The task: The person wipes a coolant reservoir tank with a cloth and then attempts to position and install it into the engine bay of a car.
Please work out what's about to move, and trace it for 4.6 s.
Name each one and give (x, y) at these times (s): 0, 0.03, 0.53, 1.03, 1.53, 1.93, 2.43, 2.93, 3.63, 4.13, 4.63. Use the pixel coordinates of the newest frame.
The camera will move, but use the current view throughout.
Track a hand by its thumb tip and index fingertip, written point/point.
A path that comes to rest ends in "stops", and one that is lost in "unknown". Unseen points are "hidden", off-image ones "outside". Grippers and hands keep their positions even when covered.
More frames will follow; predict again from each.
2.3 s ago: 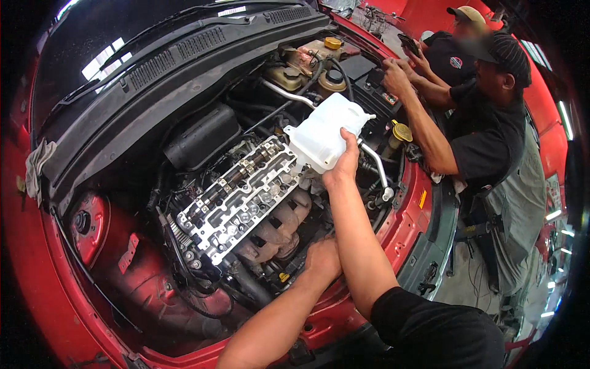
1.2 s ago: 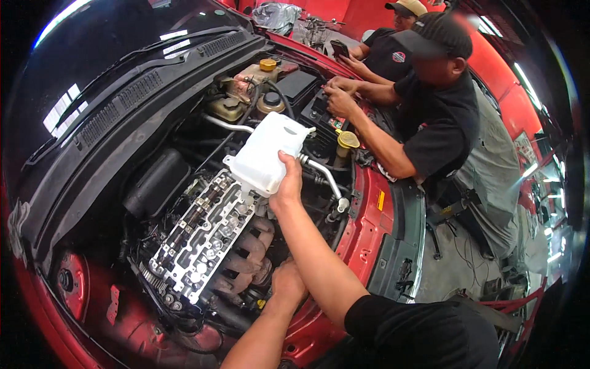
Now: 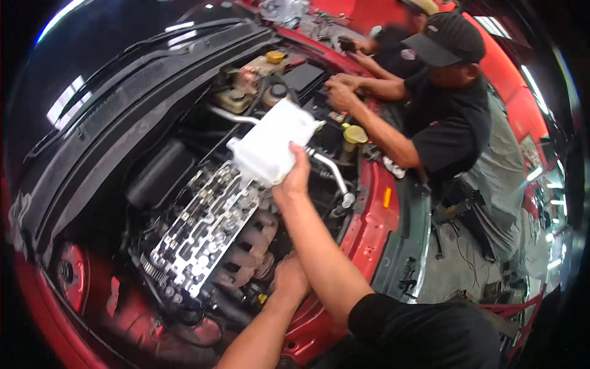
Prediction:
white plastic coolant reservoir tank: (275, 142) (278, 141) (280, 136) (269, 138) (271, 141) (270, 143) (259, 130) (235, 145) (230, 142) (228, 144) (242, 147)
left hand: (313, 265)/(304, 264) (314, 263)/(306, 262) (313, 260)/(305, 252) (312, 263)/(306, 256) (311, 262)/(306, 254) (309, 264)/(306, 254) (311, 266)/(301, 259) (313, 267)/(305, 259) (318, 267)/(309, 261) (317, 267)/(308, 259) (315, 271)/(307, 266)
right hand: (294, 145)/(284, 134) (298, 144)/(286, 133) (298, 141)/(291, 127) (288, 142)/(279, 128) (292, 139)/(281, 126) (290, 141)/(278, 129) (259, 155)/(291, 131) (249, 160)/(251, 135) (228, 179)/(268, 131) (227, 187)/(262, 131) (246, 160)/(264, 142)

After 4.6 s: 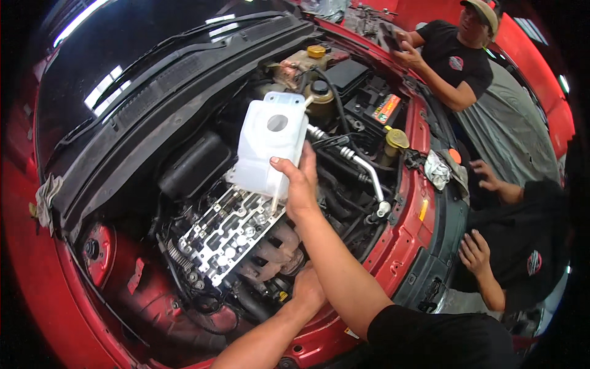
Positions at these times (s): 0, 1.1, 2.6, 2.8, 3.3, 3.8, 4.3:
white plastic coolant reservoir tank: (271, 146) (290, 142) (291, 144) (285, 148) (263, 176) (268, 176) (277, 164)
right hand: (273, 161)/(296, 140) (307, 149)/(296, 138) (310, 148)/(300, 137) (305, 149)/(292, 140) (272, 167)/(269, 165) (279, 162)/(272, 160) (289, 156)/(280, 151)

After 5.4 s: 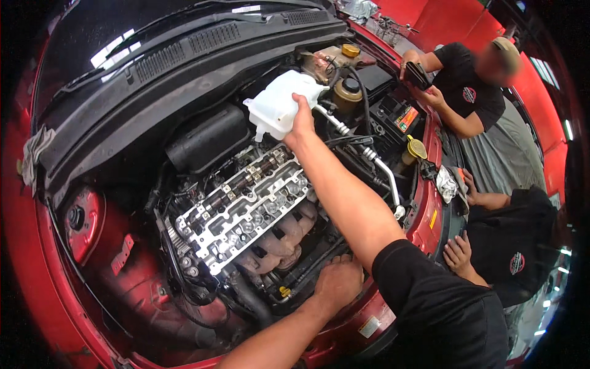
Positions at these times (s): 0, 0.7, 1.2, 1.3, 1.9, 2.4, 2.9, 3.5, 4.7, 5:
white plastic coolant reservoir tank: (284, 104) (316, 147) (322, 142) (321, 141) (341, 135) (350, 130) (357, 128) (357, 128) (366, 115) (367, 115)
left hand: (357, 272)/(354, 265) (353, 270)/(348, 256) (349, 268)/(341, 236) (347, 265)/(339, 231) (343, 265)/(337, 224) (350, 270)/(350, 229) (349, 275)/(347, 233) (348, 273)/(346, 243) (346, 272)/(343, 252) (347, 272)/(342, 255)
right hand: (292, 95)/(284, 98) (333, 147)/(320, 142) (335, 147)/(342, 144) (337, 146)/(335, 143) (363, 135)/(344, 125) (374, 131)/(359, 119) (378, 134)/(365, 122) (373, 135)/(364, 128) (371, 138)/(383, 124) (372, 138)/(386, 123)

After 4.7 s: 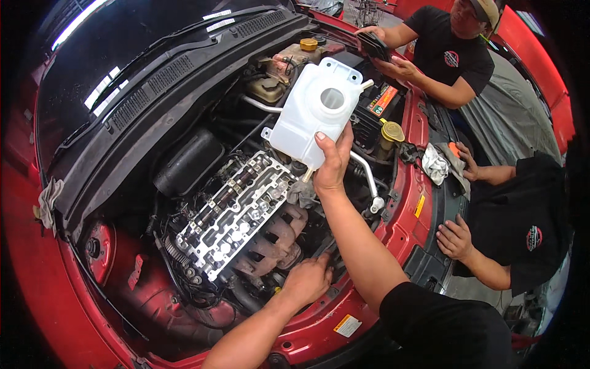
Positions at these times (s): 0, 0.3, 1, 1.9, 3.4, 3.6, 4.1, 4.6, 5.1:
white plastic coolant reservoir tank: (315, 113) (315, 112) (317, 110) (329, 119) (315, 122) (314, 121) (312, 118) (311, 118) (261, 161)
left hand: (329, 270)/(326, 250) (329, 271)/(325, 253) (329, 271)/(327, 250) (331, 270)/(327, 254) (333, 270)/(328, 256) (332, 270)/(328, 256) (332, 270)/(327, 256) (329, 264)/(324, 244) (269, 216)/(254, 208)
right hand: (320, 136)/(341, 115) (319, 137)/(343, 114) (310, 151)/(353, 112) (334, 128)/(352, 125) (344, 124)/(329, 110) (343, 124)/(328, 109) (343, 124)/(327, 107) (345, 124)/(324, 107) (296, 136)/(263, 146)

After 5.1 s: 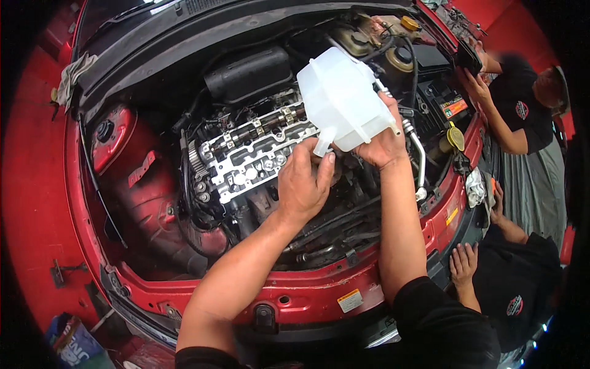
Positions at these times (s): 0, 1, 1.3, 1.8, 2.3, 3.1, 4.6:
white plastic coolant reservoir tank: (343, 99) (332, 107) (330, 107) (346, 105) (337, 109) (344, 99) (359, 87)
left hand: (328, 156)/(316, 141) (311, 167)/(319, 163) (316, 171)/(317, 161) (340, 193)/(331, 163) (348, 202)/(350, 175) (340, 203)/(341, 177) (324, 201)/(327, 177)
right hand: (384, 93)/(347, 87) (369, 98)/(335, 97) (364, 98)/(331, 97) (377, 95)/(355, 94) (366, 98)/(345, 102) (372, 96)/(348, 94) (376, 92)/(366, 88)

